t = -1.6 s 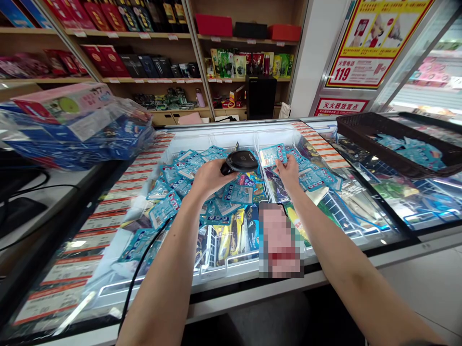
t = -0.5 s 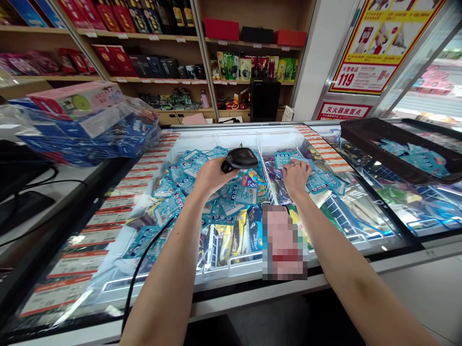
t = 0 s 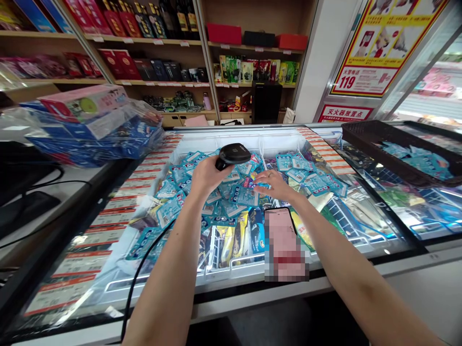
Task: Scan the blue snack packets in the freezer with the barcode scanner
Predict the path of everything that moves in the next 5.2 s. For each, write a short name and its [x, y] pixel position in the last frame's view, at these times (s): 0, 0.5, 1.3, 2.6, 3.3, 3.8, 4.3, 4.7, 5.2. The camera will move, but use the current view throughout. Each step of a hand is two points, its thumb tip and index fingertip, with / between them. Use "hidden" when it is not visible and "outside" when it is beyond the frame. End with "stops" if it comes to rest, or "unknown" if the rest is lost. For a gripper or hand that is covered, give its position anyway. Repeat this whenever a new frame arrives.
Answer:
black barcode scanner: [233, 155] [233, 155] [244, 162] [247, 166] [238, 157] [230, 154] stops
blue snack packet: [248, 196] [255, 186] [279, 161] [278, 163] [282, 163] [289, 160] stops
blue snack packet: hidden hidden hidden hidden hidden hidden [245, 168] [245, 168] [256, 169]
left hand: [234, 167]/[225, 167] [233, 166]/[224, 167] [243, 173]/[234, 172] [245, 177]/[237, 176] [238, 169]/[228, 170] [232, 166]/[224, 166] stops
right hand: [255, 191]/[253, 186] [259, 185]/[259, 178] [280, 164]/[288, 167] [282, 164]/[289, 163] [287, 164]/[291, 155] [285, 170]/[282, 164] [274, 171]/[271, 164] [248, 179]/[244, 171] [259, 170]/[265, 168]

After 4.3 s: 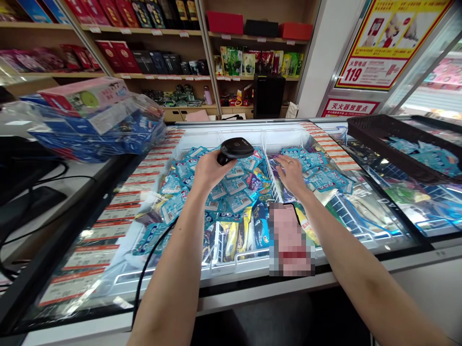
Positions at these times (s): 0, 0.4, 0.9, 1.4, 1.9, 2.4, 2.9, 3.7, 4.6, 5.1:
black barcode scanner: [235, 150] [234, 149] [235, 150] [238, 152] [245, 155] [247, 157] [248, 159] stops
blue snack packet: [250, 162] [250, 162] [260, 165] [274, 165] [285, 156] stops
left hand: [235, 162]/[227, 162] [235, 161]/[226, 161] [236, 162]/[227, 162] [238, 163]/[229, 164] [245, 166]/[236, 166] [247, 168]/[239, 167] [248, 170]/[238, 169] [250, 171]/[239, 170] stops
right hand: [278, 166]/[274, 159] [252, 174]/[247, 166] [263, 166]/[269, 163] [274, 164]/[282, 166] [289, 160]/[292, 163] [287, 161]/[290, 165] stops

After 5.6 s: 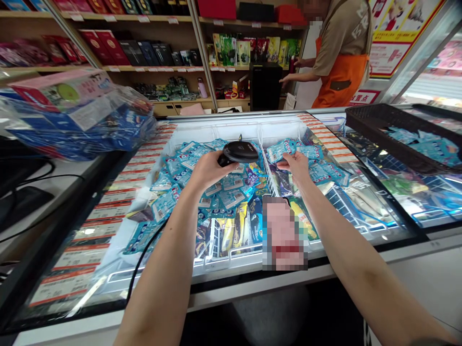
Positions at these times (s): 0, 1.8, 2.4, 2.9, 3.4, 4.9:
black barcode scanner: [239, 153] [219, 144] [233, 151] [235, 155] [236, 156] [225, 148]
blue snack packet: hidden [246, 161] [274, 153] [275, 151] [276, 150] [290, 151]
left hand: [239, 165]/[229, 165] [221, 156]/[213, 158] [234, 163]/[225, 163] [235, 166]/[226, 165] [236, 168]/[227, 167] [225, 161]/[217, 160]
right hand: [282, 153]/[288, 158] [253, 157]/[257, 160] [277, 156]/[285, 158] [279, 155]/[286, 158] [279, 155]/[286, 158] [287, 158]/[289, 156]

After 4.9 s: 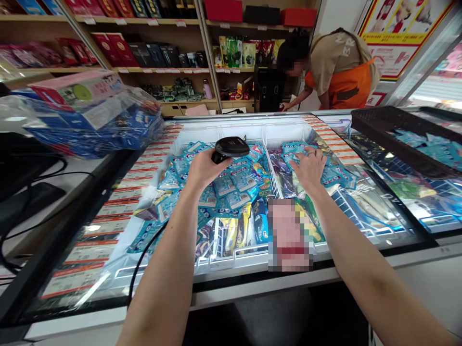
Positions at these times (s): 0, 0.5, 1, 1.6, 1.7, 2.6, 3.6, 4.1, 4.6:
black barcode scanner: [231, 148] [225, 145] [227, 146] [232, 150] [233, 152] [239, 156] [238, 157] [238, 156] [233, 154]
blue snack packet: [244, 179] [244, 179] [254, 173] [273, 159] [274, 158] [274, 155] [280, 156] [294, 151] [294, 151]
left hand: [231, 160]/[223, 159] [226, 158]/[217, 157] [227, 159]/[219, 159] [233, 163]/[224, 161] [234, 164]/[225, 162] [239, 168]/[229, 168] [238, 168]/[229, 168] [238, 168]/[229, 167] [234, 165]/[226, 164]
right hand: [292, 159]/[295, 157] [255, 169]/[257, 173] [260, 168]/[262, 168] [279, 162]/[285, 159] [281, 160]/[285, 160] [280, 158]/[285, 160] [286, 157]/[288, 157] [299, 154]/[307, 147] [287, 163]/[295, 150]

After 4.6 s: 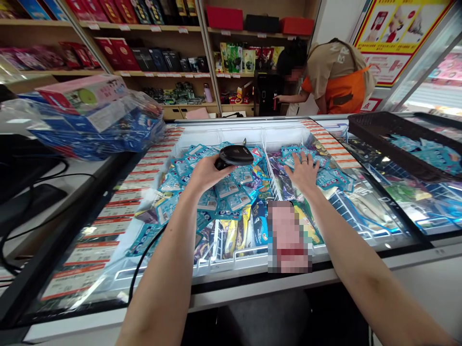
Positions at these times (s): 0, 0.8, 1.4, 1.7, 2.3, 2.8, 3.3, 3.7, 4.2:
black barcode scanner: [235, 157] [230, 153] [232, 154] [231, 154] [234, 155] [241, 159] [248, 165] stops
blue snack packet: [243, 175] [243, 175] [243, 175] [257, 173] [275, 167] [277, 161] stops
left hand: [236, 168]/[228, 167] [231, 165]/[223, 165] [232, 167]/[224, 167] [231, 166]/[223, 167] [235, 167]/[225, 168] [241, 170]/[233, 168] [247, 177]/[237, 176] stops
right hand: [287, 166]/[294, 154] [267, 167]/[263, 167] [251, 170]/[250, 169] [263, 166]/[266, 161] [282, 167]/[285, 161] [282, 164]/[287, 159] [281, 166]/[286, 164] stops

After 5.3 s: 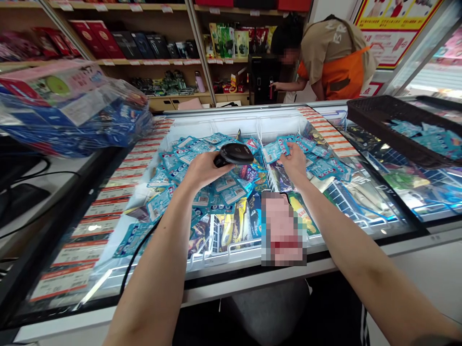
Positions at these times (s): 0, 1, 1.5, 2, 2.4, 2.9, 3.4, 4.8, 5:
black barcode scanner: [234, 155] [218, 140] [209, 138] [199, 136] [207, 139] [219, 143] [231, 153] [230, 151] [227, 148]
blue snack packet: [276, 150] [288, 145] [289, 148] [289, 148] [289, 148] hidden hidden hidden hidden
blue snack packet: hidden [223, 181] [223, 181] [226, 177] [237, 170] [264, 165] [268, 153] hidden [287, 149]
left hand: [235, 167]/[225, 166] [219, 155]/[210, 153] unknown
right hand: [282, 156]/[284, 146] [289, 149]/[295, 141] [253, 163]/[254, 164] [225, 179]/[233, 167] [230, 169]/[242, 165] [261, 157]/[275, 163] [271, 155]/[279, 159] unknown

